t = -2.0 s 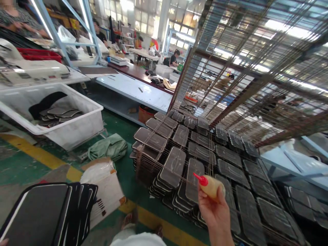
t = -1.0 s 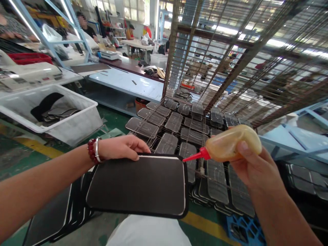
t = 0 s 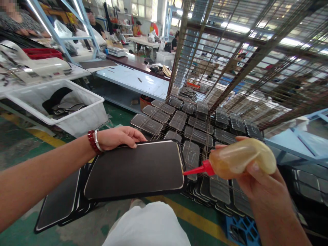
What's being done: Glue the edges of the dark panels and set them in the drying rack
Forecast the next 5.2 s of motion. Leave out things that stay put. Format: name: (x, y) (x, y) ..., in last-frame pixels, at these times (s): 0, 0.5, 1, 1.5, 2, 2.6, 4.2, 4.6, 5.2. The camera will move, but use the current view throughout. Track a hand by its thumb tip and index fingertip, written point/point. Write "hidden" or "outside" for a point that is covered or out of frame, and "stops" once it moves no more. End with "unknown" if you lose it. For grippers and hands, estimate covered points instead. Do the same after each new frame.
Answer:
glue squeeze bottle with red nozzle: (239, 160) (232, 154) (220, 157) (205, 166) (195, 176) (204, 166) (195, 164) (186, 167) (227, 178)
dark rounded panel with white trim: (136, 170) (144, 171) (147, 168) (151, 162) (153, 156) (150, 142) (146, 135) (169, 140) (188, 166)
left hand: (137, 149)/(147, 144) (139, 150)/(145, 142) (141, 149)/(145, 142) (140, 147)/(144, 140) (138, 146)/(141, 139) (134, 143)/(133, 137) (145, 144)/(141, 141) (177, 150)/(175, 158) (167, 152)/(172, 154)
right hand: (249, 158)/(239, 139) (242, 151)/(240, 145) (227, 154)/(226, 150) (211, 164)/(212, 156) (199, 176)/(203, 162) (209, 166)/(212, 159) (203, 161)/(194, 156) (198, 162)/(191, 155) (237, 167)/(217, 159)

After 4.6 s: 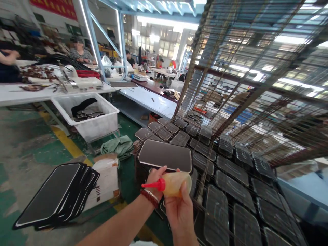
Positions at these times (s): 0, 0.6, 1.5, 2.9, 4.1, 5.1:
glue squeeze bottle with red nozzle: (173, 184) (215, 207) (281, 192) (240, 206) (226, 222) (213, 157)
dark rounded panel with white trim: (165, 156) (178, 189) (177, 217) (169, 204) (165, 174) (183, 169)
left hand: (170, 166)/(165, 174) (157, 164)/(161, 168) (160, 208)/(171, 189) (154, 196)/(161, 180) (153, 180)/(157, 169) (175, 169)/(176, 161)
right hand: (185, 181)/(181, 173) (224, 195)/(208, 184) (296, 194)/(287, 173) (250, 206)/(244, 191) (236, 223)/(231, 206) (217, 156)/(223, 154)

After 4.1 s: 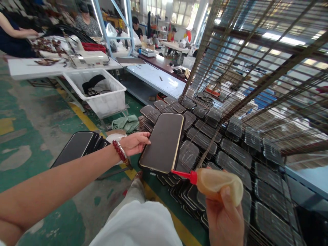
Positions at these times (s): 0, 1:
glue squeeze bottle with red nozzle: (217, 185) (215, 132)
dark rounded panel with white trim: (163, 142) (182, 141)
left hand: (151, 145)/(156, 137) (174, 140)/(177, 134)
right hand: (226, 186)/(225, 174) (220, 131)/(227, 130)

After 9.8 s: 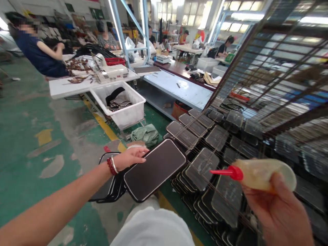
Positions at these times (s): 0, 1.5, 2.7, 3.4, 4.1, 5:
glue squeeze bottle with red nozzle: (261, 176) outside (327, 212) (276, 208) (261, 216) (263, 223)
dark rounded panel with white trim: (155, 169) (182, 184) (190, 176) (194, 172) (195, 162) (201, 154)
left hand: (147, 162)/(151, 155) (186, 165)/(196, 166) (186, 156)/(191, 150) (186, 155)/(189, 149) (185, 152)/(188, 145) (188, 154)/(188, 147)
right hand: (279, 173)/(269, 166) outside outside (292, 210)/(285, 198) (279, 220)/(271, 202) unknown

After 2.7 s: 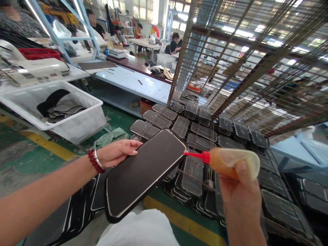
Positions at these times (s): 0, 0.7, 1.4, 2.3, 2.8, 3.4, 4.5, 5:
glue squeeze bottle with red nozzle: (232, 163) (209, 173) (201, 184) (202, 189) (202, 192) (198, 182) (236, 204) (325, 202)
dark rounded panel with white trim: (145, 174) (151, 167) (153, 157) (157, 148) (156, 149) (151, 141) (195, 190) (189, 225)
left hand: (139, 155)/(146, 147) (141, 154)/(145, 146) (141, 150)/(144, 143) (145, 152)/(144, 145) (147, 152)/(145, 146) (149, 151)/(145, 146) (180, 173)/(185, 167) (173, 213)/(187, 192)
right hand: (240, 161)/(238, 155) (215, 171)/(214, 163) (209, 182)/(208, 170) unknown

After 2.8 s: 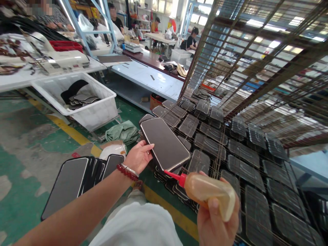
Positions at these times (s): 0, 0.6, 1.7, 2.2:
glue squeeze bottle with red nozzle: (208, 193) (203, 182) (244, 212) outside
dark rounded panel with white trim: (164, 143) (159, 135) (200, 190) (191, 223)
left hand: (155, 146)/(153, 139) (156, 145)/(153, 140) (187, 170)/(192, 165) (176, 207)/(192, 190)
right hand: (217, 195)/(226, 182) (215, 181)/(206, 172) (260, 205)/(232, 183) outside

